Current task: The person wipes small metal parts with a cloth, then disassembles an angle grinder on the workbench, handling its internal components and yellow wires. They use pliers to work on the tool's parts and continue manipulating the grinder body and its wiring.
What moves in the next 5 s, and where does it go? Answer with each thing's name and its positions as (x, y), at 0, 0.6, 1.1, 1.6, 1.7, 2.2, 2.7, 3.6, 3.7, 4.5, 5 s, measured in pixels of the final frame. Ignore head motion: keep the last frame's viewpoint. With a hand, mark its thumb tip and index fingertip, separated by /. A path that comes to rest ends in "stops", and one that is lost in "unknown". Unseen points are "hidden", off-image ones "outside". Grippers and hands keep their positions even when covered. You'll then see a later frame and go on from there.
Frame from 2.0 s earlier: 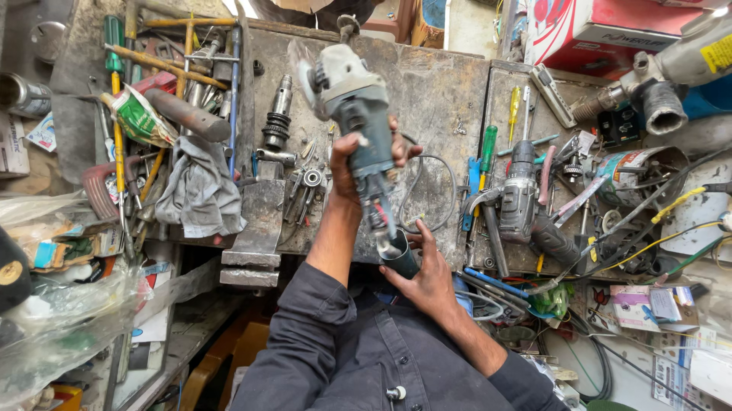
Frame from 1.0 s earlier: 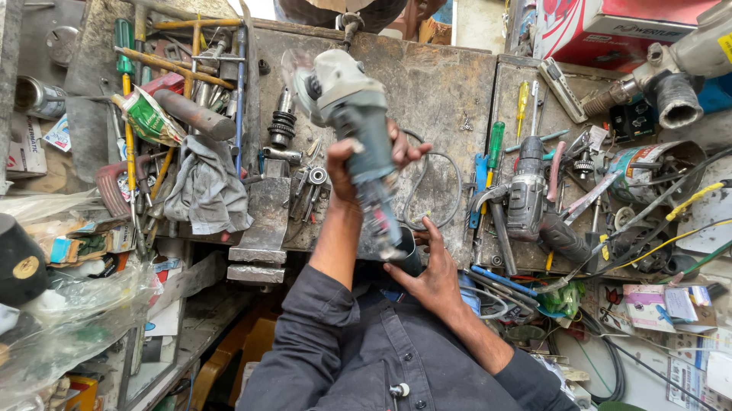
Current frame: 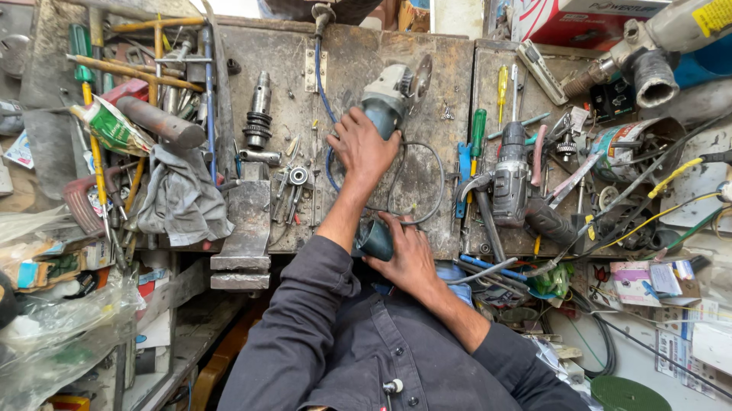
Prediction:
angle grinder: (380, 116) (386, 133) (385, 134) (383, 123) (383, 121) (383, 121) (384, 120) (384, 120) (384, 121) (384, 129) (383, 135)
dark teal grinder rear cover: (374, 239) (371, 244) (371, 249) (374, 243) (374, 244) (378, 244) (374, 258) stops
left hand: (399, 130)/(356, 110) (358, 167)/(344, 166) (378, 202)/(359, 186) (378, 191)/(360, 180) (378, 191)/(360, 182) (379, 192)/(360, 182) (382, 193)/(363, 183) (386, 193)/(366, 184) (386, 193)/(367, 184) (374, 197)/(357, 189) (368, 201)/(349, 188)
right hand: (367, 262)/(383, 212) (365, 265)/(371, 221) (368, 267)/(376, 221) (365, 258)/(381, 216) (364, 260)/(380, 218) (372, 263)/(391, 218) (376, 163)/(373, 155) (388, 166)/(377, 160) (389, 166)/(378, 161) (442, 167)/(441, 157) (571, 253)/(574, 250)

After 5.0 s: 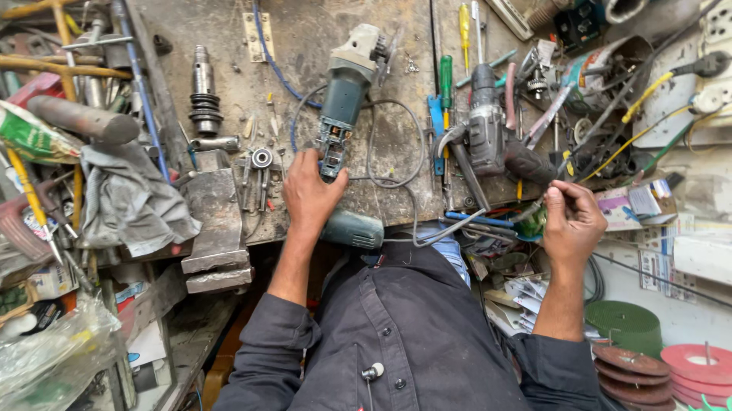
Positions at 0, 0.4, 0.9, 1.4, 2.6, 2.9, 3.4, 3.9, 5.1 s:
yellow test lead wires: hidden hidden hidden hidden hidden hidden hidden (501, 256) (502, 219)
left hand: (343, 170)/(320, 160) (337, 164)/(323, 155) (329, 163)/(329, 141) (330, 162)/(331, 144) (328, 179)/(328, 162) (331, 183)/(333, 165) (332, 188)/(332, 171) (332, 169)/(326, 139) (511, 224)/(516, 235)
right hand: (553, 189)/(556, 185) (570, 228)/(577, 223) (552, 230)/(552, 225) (477, 236)/(474, 230) (482, 221)/(481, 214) (462, 225)/(460, 218) (445, 214)/(441, 207) (494, 252)/(484, 255) (566, 237)/(515, 226)

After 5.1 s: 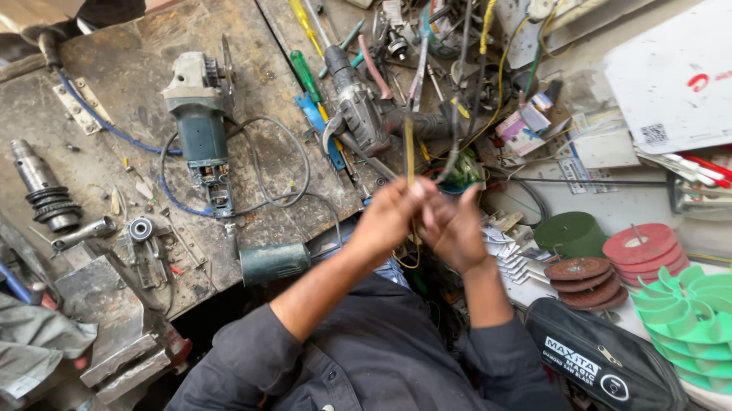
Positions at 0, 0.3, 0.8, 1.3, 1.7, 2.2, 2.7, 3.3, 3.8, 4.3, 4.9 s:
yellow test lead wires: (411, 188) (373, 197) (291, 228) (255, 277) (259, 263) (265, 266) (272, 279) (269, 260) (279, 291) (272, 296) (275, 283)
left hand: (420, 190)/(430, 197) (362, 146)/(372, 149) (366, 172)/(364, 150) (245, 234)/(266, 239) (228, 262)/(225, 249) (200, 249)/(207, 238) (228, 254)/(235, 247) (218, 251)/(224, 242) (201, 254)/(209, 248) (194, 249)/(203, 245) (214, 242)/(218, 238)
right hand: (474, 181)/(422, 192) (449, 247)/(440, 243) (333, 306)/(327, 285) (273, 269)/(270, 262) (266, 226)/(264, 227) (293, 201)/(291, 206) (290, 221)/(291, 222) (318, 191)/(304, 200) (593, 4)/outside unknown

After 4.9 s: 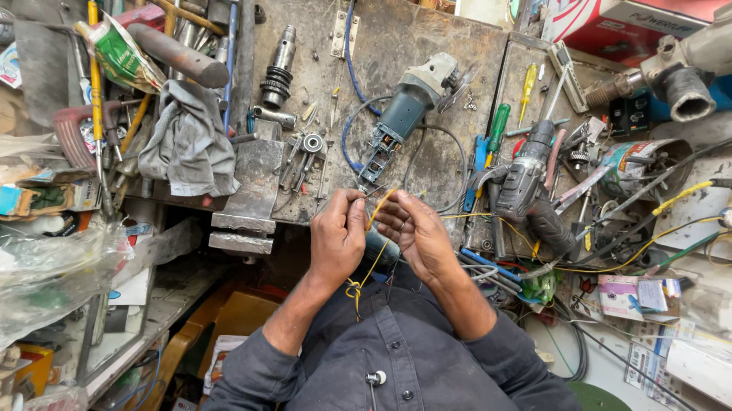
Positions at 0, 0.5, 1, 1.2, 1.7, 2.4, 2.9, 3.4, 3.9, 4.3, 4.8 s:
angle grinder: (404, 114) (404, 114) (404, 114) (404, 114) (404, 114) (404, 114) (404, 114) (409, 112) (398, 96) (429, 115) (401, 109)
yellow test lead wires: (368, 263) (364, 249) (366, 248) (367, 247) (367, 245) (368, 245) (365, 249) (364, 264) (360, 274) (359, 280) (357, 274)
left hand: (359, 199)/(362, 198) (352, 196)/(356, 193) (358, 198)/(362, 195) (357, 194)/(361, 191) (365, 167)/(366, 164) (366, 166)/(367, 163) (356, 174)/(363, 179) (346, 182)/(342, 179) (337, 190)/(332, 186) (332, 195)/(325, 191) (332, 190)/(327, 185)
right hand: (404, 197)/(392, 198) (398, 204)/(394, 204) (393, 201)/(391, 200) (394, 196)/(392, 198) (393, 167)/(397, 174) (393, 168)/(397, 175) (394, 170)/(388, 171) (421, 137)/(394, 108) (398, 117)/(375, 110) (426, 139)/(401, 134) (383, 130)/(374, 128)

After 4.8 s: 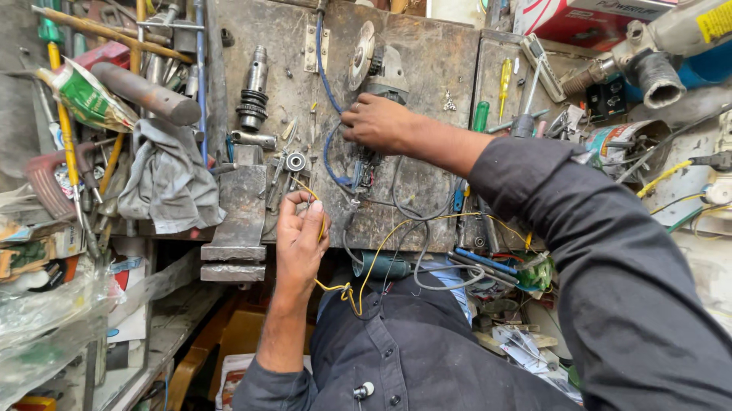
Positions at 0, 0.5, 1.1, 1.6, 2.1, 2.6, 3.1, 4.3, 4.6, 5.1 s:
yellow test lead wires: (352, 288) (351, 281) (354, 273) (369, 265) (364, 252) (366, 253) (365, 251) (352, 277) (341, 285) (341, 272)
round plug with blue cord: hidden outside outside outside outside outside outside outside outside (355, 55)
left hand: (318, 206)/(313, 201) (330, 200)/(323, 194) (339, 191)/(337, 195) (357, 189)/(354, 196) (350, 184)/(347, 195) (355, 181)/(349, 188) (355, 182)/(349, 188) (328, 207)/(325, 202) (320, 216)/(312, 213) (283, 207)/(286, 199)
right hand: (363, 139)/(354, 138) (382, 99)/(389, 59) (386, 94)/(386, 58) (373, 185)/(373, 176) (387, 196)/(387, 188) (389, 187)/(391, 189) (390, 186)/(391, 189) (356, 27)/(360, 27) (289, 17)/outside (347, 89)/(330, 65)

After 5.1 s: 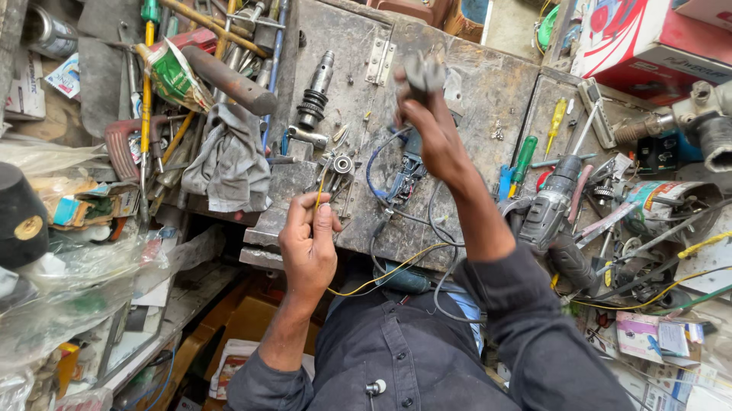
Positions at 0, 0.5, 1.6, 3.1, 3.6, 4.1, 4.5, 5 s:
angle grinder: (423, 135) (423, 135) (423, 135) (423, 135) (439, 134) (426, 136) stops
yellow test lead wires: (372, 281) (373, 282) (373, 281) (384, 278) (385, 281) (386, 291) stops
round plug with blue cord: (424, 75) (398, 212) (388, 212) (387, 214) (379, 227) (373, 230) stops
left hand: (328, 208)/(330, 200) (357, 220)/(357, 216) (350, 234)/(359, 216) (365, 177)/(373, 177) (353, 184)/(361, 183) (347, 190)/(355, 187) stops
right hand: (409, 106)/(397, 81) (400, 219)/(397, 214) (390, 216)/(387, 208) (445, 122)/(485, 106) (441, 116)/(454, 94) (430, 110)/(422, 101) (419, 105)/(423, 102) (423, 108)/(429, 110)

